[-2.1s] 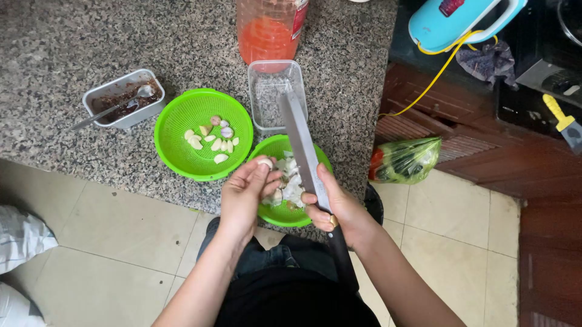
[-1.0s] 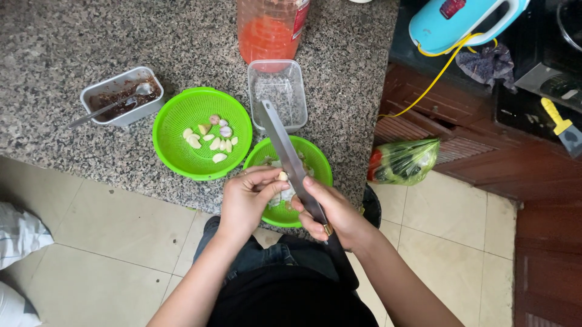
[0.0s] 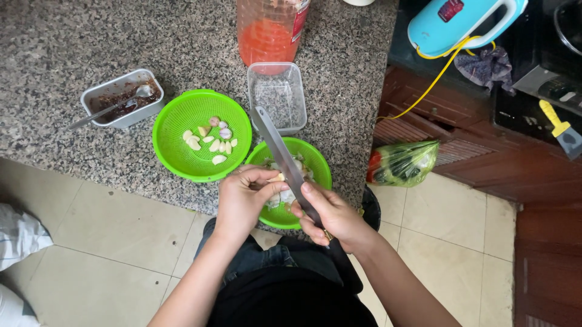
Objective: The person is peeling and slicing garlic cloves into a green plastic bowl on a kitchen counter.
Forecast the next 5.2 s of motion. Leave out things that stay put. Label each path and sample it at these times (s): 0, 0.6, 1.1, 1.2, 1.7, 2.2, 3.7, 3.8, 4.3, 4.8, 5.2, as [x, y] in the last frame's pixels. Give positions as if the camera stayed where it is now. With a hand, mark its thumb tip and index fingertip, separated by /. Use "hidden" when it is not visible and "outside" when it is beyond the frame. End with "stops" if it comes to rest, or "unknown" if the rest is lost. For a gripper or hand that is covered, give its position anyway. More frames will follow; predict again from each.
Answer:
black-handled kitchen knife: [301, 194] [304, 195] [312, 196] [316, 194] [303, 192] [309, 193] [305, 194] stops
garlic clove: [280, 178] [280, 177] [276, 172] [273, 168] [281, 173] [279, 174] [282, 178] [284, 177] [278, 171] [284, 173] [283, 175]
left hand: [289, 185]/[280, 172] [289, 187]/[280, 174] [283, 178]/[278, 168] [276, 174]/[275, 165] [286, 179]/[285, 167] [279, 177]/[285, 169] [286, 181]/[286, 170] [287, 179]/[289, 170] [279, 179]/[278, 165] [290, 182]/[282, 170] [288, 181]/[285, 167]
right hand: [302, 182]/[297, 201] [307, 178]/[302, 208] [307, 171]/[301, 193] [313, 169]/[307, 195] [304, 181]/[289, 191] [307, 173]/[298, 189] [306, 181]/[290, 189] [303, 177]/[291, 188] [308, 185]/[292, 189] [301, 187]/[291, 172] [303, 178]/[289, 171]

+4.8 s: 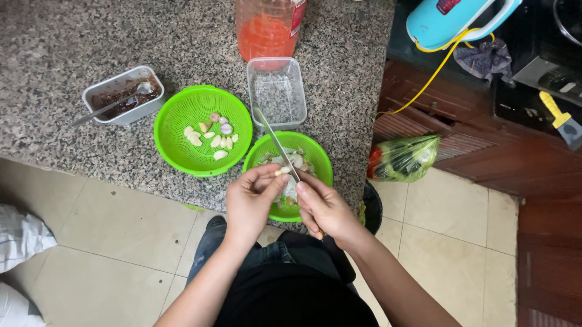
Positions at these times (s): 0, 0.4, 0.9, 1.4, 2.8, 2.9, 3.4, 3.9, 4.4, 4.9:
black-handled kitchen knife: [303, 189] [303, 186] [314, 187] [308, 193] [324, 202] [327, 202] [327, 200] [305, 195] [299, 192] [301, 192]
garlic clove: [283, 171] [282, 173] [269, 171] [278, 175] [181, 134] stops
garlic clove: hidden hidden hidden hidden hidden hidden [278, 169] [288, 184] hidden hidden
left hand: [288, 179]/[281, 167] [287, 178]/[284, 164] [276, 180]/[270, 168] [285, 181]/[279, 169] [267, 175]/[270, 172] [266, 176]/[270, 175] [278, 176]/[278, 168] [291, 180]/[295, 174] [290, 184]/[293, 190] [294, 188]/[298, 192]
right hand: [300, 184]/[290, 169] [302, 175]/[288, 168] [317, 170]/[311, 205] [301, 183]/[294, 168] [319, 181]/[311, 184] [320, 179]/[311, 186] [322, 181]/[315, 174] [302, 200]/[300, 164] [298, 209]/[298, 170] [299, 207]/[301, 174]

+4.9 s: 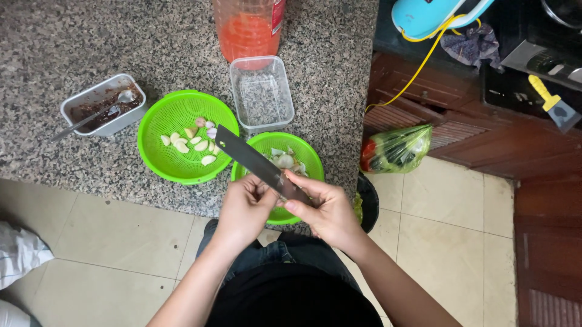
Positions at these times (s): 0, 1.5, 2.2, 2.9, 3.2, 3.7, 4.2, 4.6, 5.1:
black-handled kitchen knife: [287, 190] [301, 184] [293, 190] [290, 188] [293, 188] [310, 183] [285, 194] [293, 189] [297, 184]
left hand: [281, 187]/[285, 191] [276, 175]/[277, 163] [276, 176]/[277, 165] [273, 174]/[273, 164] [273, 174]/[274, 165] [265, 176]/[271, 167] [272, 180]/[273, 167] [275, 180]/[276, 164] [274, 176]/[270, 166]
right hand: [287, 205]/[286, 172] [301, 177]/[287, 172] [291, 183]/[279, 172] [290, 182]/[277, 166] [296, 176]/[278, 180] [303, 160]/[302, 188] [288, 197]/[276, 173] [293, 184]/[279, 171] [295, 171]/[279, 172]

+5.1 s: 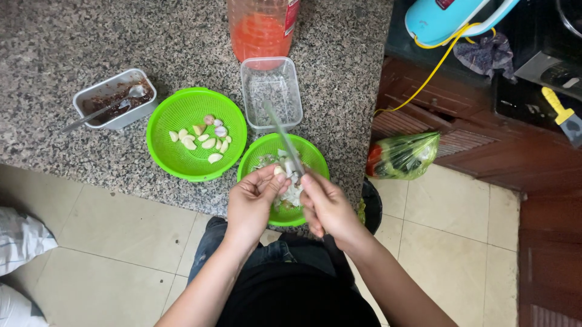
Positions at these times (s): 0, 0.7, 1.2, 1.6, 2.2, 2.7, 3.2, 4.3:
black-handled kitchen knife: [307, 186] [300, 189] [326, 182] [310, 195] [303, 192] [314, 197] [297, 197] [306, 197]
left hand: [284, 177]/[281, 166] [280, 175]/[280, 168] [277, 178]/[281, 166] [276, 179]/[273, 165] [286, 185]/[283, 173] [271, 178]/[271, 164] [277, 182]/[275, 166] [279, 185]/[276, 170]
right hand: [307, 174]/[290, 173] [300, 181]/[287, 173] [325, 168]/[314, 180] [305, 185]/[303, 167] [305, 189]/[291, 176] [311, 178]/[300, 175] [296, 193]/[283, 176] [307, 182]/[294, 203]

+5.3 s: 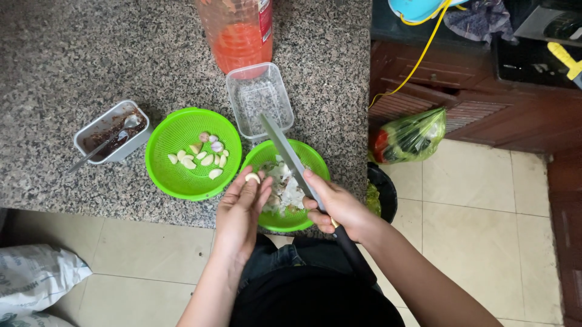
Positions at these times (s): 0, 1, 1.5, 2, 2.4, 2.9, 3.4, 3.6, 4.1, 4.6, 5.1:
black-handled kitchen knife: [314, 195] [317, 202] [325, 200] [313, 187] [346, 161] [322, 152] stops
garlic clove: [253, 178] [217, 176] stops
left hand: [254, 181]/[253, 168] [258, 199]/[261, 203] [268, 197]/[270, 200] [276, 188]/[280, 185] [277, 190]/[275, 179] [276, 186]/[275, 177] [281, 182]/[287, 183] [282, 186]/[290, 192] [274, 180]/[280, 180] stops
right hand: [305, 167]/[301, 192] [302, 182]/[296, 176] [314, 176]/[306, 186] [304, 191]/[309, 170] [331, 156]/[340, 153] [325, 152]/[331, 145] [285, 192]/[281, 179] [287, 197]/[288, 191] [297, 168]/[285, 166] [276, 189]/[276, 178] [295, 160]/[283, 173]

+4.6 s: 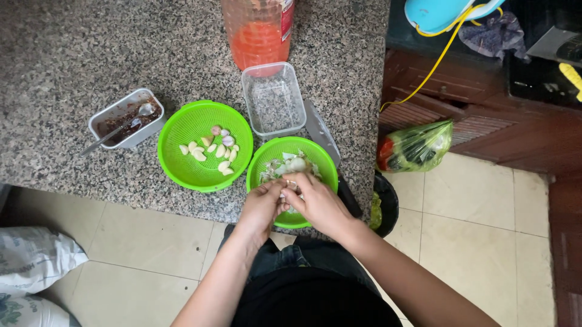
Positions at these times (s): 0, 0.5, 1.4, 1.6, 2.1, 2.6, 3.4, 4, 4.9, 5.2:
unpeeled garlic cluster: [288, 186] [285, 189] [284, 187] [285, 188] [289, 186] [291, 180] [291, 183] [291, 191] [302, 187] [310, 205]
left hand: [284, 183]/[290, 183] [285, 181]/[290, 182] [281, 177]/[287, 181] [284, 182]/[286, 180] [289, 184]/[289, 178] [284, 179]/[290, 178] [284, 181]/[286, 177] [287, 187]/[291, 187] [280, 188]/[275, 184] [279, 191]/[276, 184]
right hand: [283, 189]/[284, 178] [304, 162]/[291, 174] [287, 186]/[288, 178] [289, 185]/[289, 183] [299, 183]/[302, 184] [293, 184]/[292, 176] [290, 189]/[291, 184] [296, 191]/[297, 191] [302, 174]/[304, 185] [302, 197]/[298, 191]

